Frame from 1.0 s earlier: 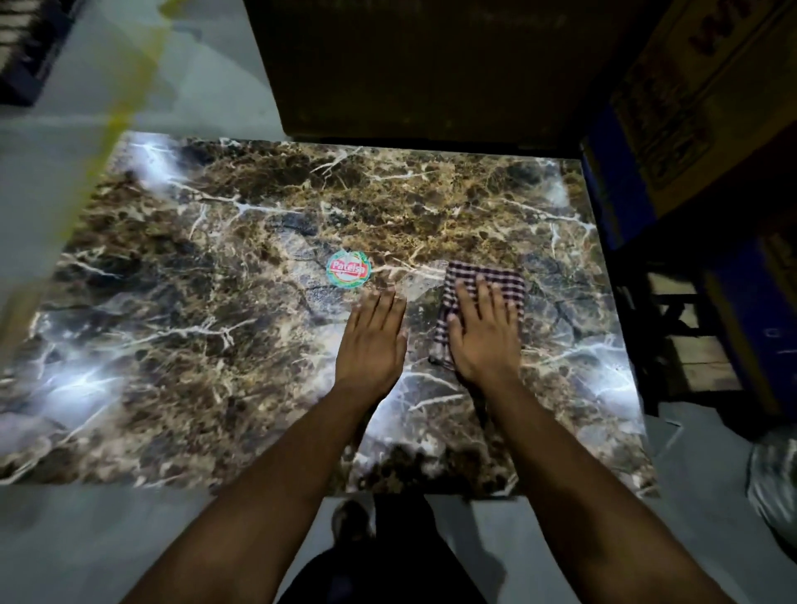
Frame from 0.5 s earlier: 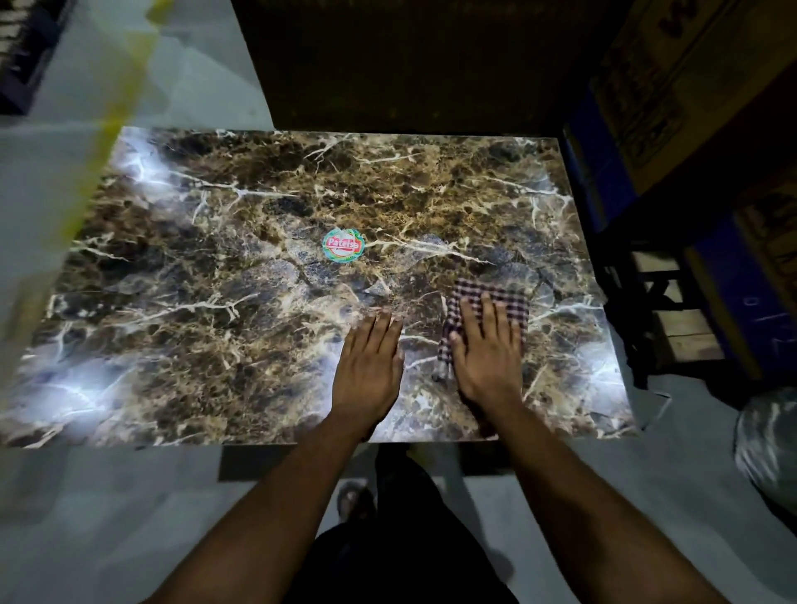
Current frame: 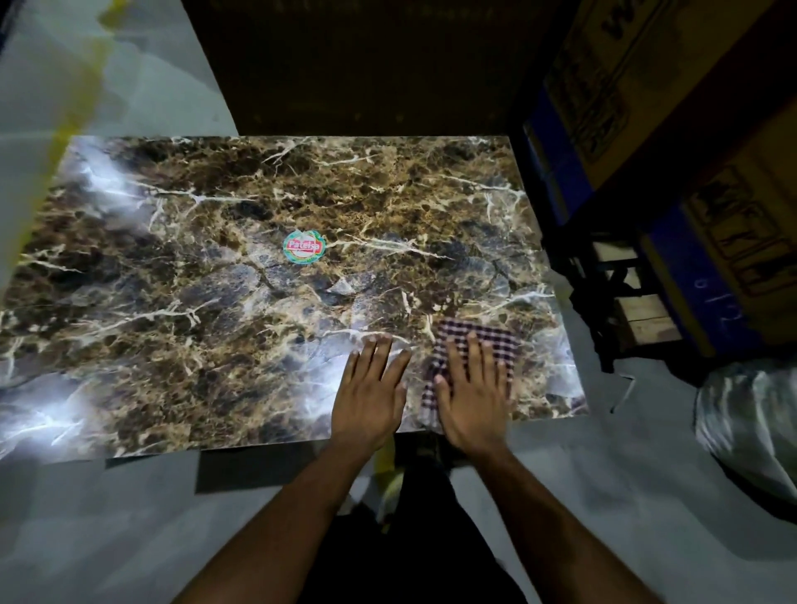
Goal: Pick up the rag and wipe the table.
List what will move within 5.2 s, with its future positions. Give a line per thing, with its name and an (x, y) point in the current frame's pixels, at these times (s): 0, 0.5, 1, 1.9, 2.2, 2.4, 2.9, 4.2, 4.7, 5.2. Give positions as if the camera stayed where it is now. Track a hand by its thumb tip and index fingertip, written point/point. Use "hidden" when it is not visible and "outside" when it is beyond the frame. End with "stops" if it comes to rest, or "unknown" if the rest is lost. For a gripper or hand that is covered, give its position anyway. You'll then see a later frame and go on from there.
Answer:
purple and white checkered rag: (471, 369) (476, 330) (470, 251) (486, 157) (507, 198) (521, 241) (525, 380) (19, 345) (86, 190) (324, 154)
left hand: (400, 383)/(401, 351) (415, 309)/(411, 284) (417, 241)/(412, 222) (424, 187)/(419, 167) (447, 216)/(441, 196) (457, 253)/(451, 230) (406, 385)/(404, 356) outside (58, 246)/(42, 214) (229, 209)/(231, 183)
right hand: (443, 374)/(456, 339) (450, 338)/(464, 307) (449, 256)/(453, 228) (468, 159)/(477, 140) (488, 201)/(495, 182) (502, 246)/(510, 225) (500, 386)/(511, 355) outside (59, 200)/(63, 176) (302, 154)/(314, 137)

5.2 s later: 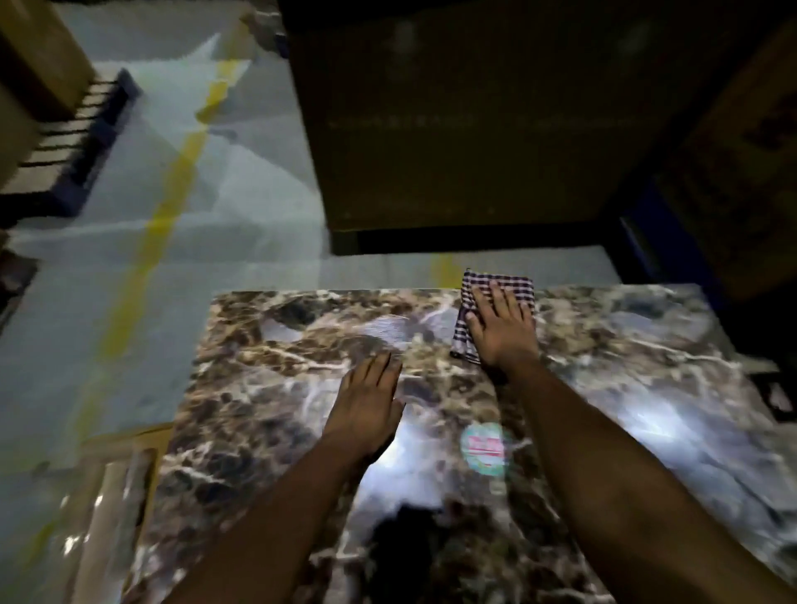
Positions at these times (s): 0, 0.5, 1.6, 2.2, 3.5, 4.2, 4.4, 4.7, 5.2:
purple and white checkered rag: (494, 314) (737, 398) outside outside hidden outside outside outside (32, 574)
left hand: (402, 395)/(397, 358) (551, 435)/(545, 395) outside outside unknown
right hand: (471, 316)/(478, 290) (720, 389)/(735, 371) outside outside unknown

